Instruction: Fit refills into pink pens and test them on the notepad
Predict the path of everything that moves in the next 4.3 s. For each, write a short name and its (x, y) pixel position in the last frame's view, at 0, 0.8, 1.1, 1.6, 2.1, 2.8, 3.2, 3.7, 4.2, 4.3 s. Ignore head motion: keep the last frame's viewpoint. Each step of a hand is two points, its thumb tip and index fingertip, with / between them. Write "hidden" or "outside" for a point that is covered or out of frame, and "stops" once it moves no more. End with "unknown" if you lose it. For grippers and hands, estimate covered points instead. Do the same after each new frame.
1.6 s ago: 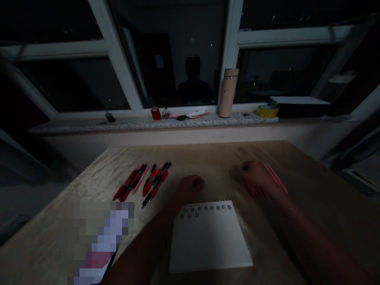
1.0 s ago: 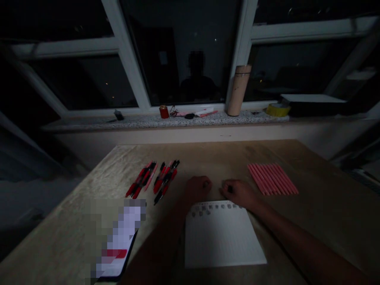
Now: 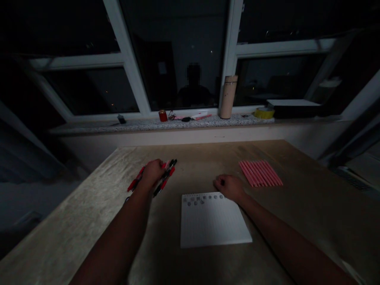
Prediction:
pink pen barrel: (156, 171) (167, 165) (171, 161) (212, 173) (210, 176) (210, 176) (210, 177) (212, 173) (209, 175) (209, 175)
left hand: (164, 169)/(162, 169) (164, 168)/(160, 169) (170, 165)/(166, 167) (207, 177)/(205, 178) (200, 172)/(203, 177) (200, 174)/(202, 178) (201, 174)/(202, 178) (202, 176)/(200, 176) (201, 176)/(200, 178) (201, 176)/(200, 179)
right hand: (216, 181)/(219, 187) (217, 181)/(220, 186) (216, 181)/(220, 186) (223, 161)/(216, 169) (229, 161)/(226, 173) (231, 162)/(227, 173) (231, 162)/(227, 173) (224, 161)/(222, 170) (210, 178)/(209, 178) (210, 178)/(209, 178)

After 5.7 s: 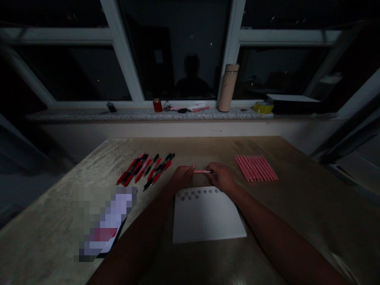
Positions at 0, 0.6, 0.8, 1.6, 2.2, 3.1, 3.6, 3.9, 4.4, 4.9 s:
pink pen cap section: hidden hidden hidden hidden (193, 164) (189, 148) (186, 163) (186, 166) (187, 168) hidden
left hand: (195, 166)/(191, 178) (197, 170)/(195, 175) (196, 168)/(192, 179) (193, 165)/(192, 178) (196, 165)/(193, 166) (192, 152)/(190, 151) (188, 164)/(186, 164) (187, 166)/(185, 166) (188, 168)/(186, 166) (199, 160)/(198, 158)
right hand: (206, 173)/(207, 175) (208, 173)/(208, 174) (207, 173)/(208, 174) (207, 172)/(208, 173) (205, 172)/(204, 171) (204, 172)/(201, 169) stops

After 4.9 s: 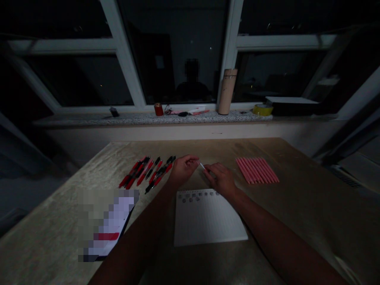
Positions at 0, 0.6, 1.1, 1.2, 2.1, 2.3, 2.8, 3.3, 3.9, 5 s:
pink pen barrel: (208, 173) (207, 171) (208, 171) (208, 171) (209, 170) (209, 170) (218, 165) (212, 169) (209, 174) (201, 169)
left hand: (200, 163)/(199, 161) (192, 168)/(194, 168) (191, 167)/(193, 167) (191, 167)/(193, 167) (195, 170)/(196, 168) (198, 170)/(197, 170) (188, 164)/(189, 167) (192, 170)/(192, 168) (187, 169)/(189, 167) (196, 174)/(197, 172)
right hand: (206, 172)/(203, 169) (206, 171)/(204, 168) (206, 171)/(204, 168) (206, 171)/(204, 168) (209, 173)/(206, 169) (209, 173)/(205, 169) (217, 165)/(215, 161) (209, 169)/(207, 165) (211, 175)/(210, 175) (213, 176)/(201, 171)

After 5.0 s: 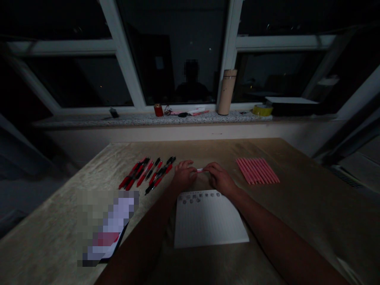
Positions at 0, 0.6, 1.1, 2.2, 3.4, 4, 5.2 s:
left hand: (196, 175)/(197, 172) (195, 172)/(195, 171) (194, 173)/(194, 172) (190, 171)/(192, 169) (177, 159)/(179, 160) (191, 169)/(191, 168) (193, 172)/(193, 172)
right hand: (214, 177)/(202, 172) (216, 175)/(206, 170) (215, 175)/(206, 170) (213, 165)/(210, 164) (236, 157)/(229, 158) (220, 162)/(219, 163) (204, 179)/(201, 176)

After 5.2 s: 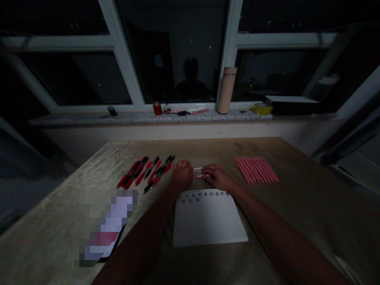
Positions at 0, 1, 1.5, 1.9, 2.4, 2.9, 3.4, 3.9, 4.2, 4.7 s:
left hand: (192, 171)/(193, 171) (194, 172)/(194, 171) (194, 172)/(194, 172) (194, 172)/(194, 172) (196, 173)/(195, 173) (196, 174)/(196, 174) (198, 174)/(198, 174) (197, 173)/(197, 173) (198, 172)/(197, 173) (200, 174)/(199, 173)

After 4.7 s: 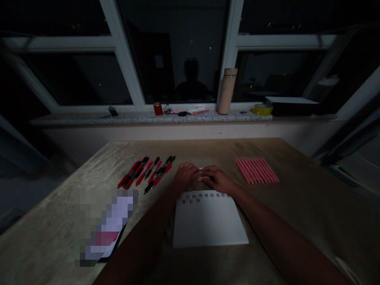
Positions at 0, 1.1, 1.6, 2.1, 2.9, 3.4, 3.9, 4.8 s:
pink pen barrel: (204, 178) (203, 179) (204, 178) (204, 170) (204, 173) (204, 172) (206, 167) (215, 160)
left hand: (201, 174)/(199, 173) (204, 176)/(202, 175) (199, 172)/(197, 171) (196, 171)/(196, 171) (199, 173)/(201, 173) (198, 171)/(198, 171) (194, 169)/(196, 169) (197, 174)/(197, 174)
right hand: (203, 181)/(198, 178) (205, 174)/(204, 177) (204, 179)/(205, 178) (208, 172)/(205, 170) (206, 175)/(202, 173) (207, 175)/(202, 172) (209, 171)/(206, 166) (213, 165)/(214, 161)

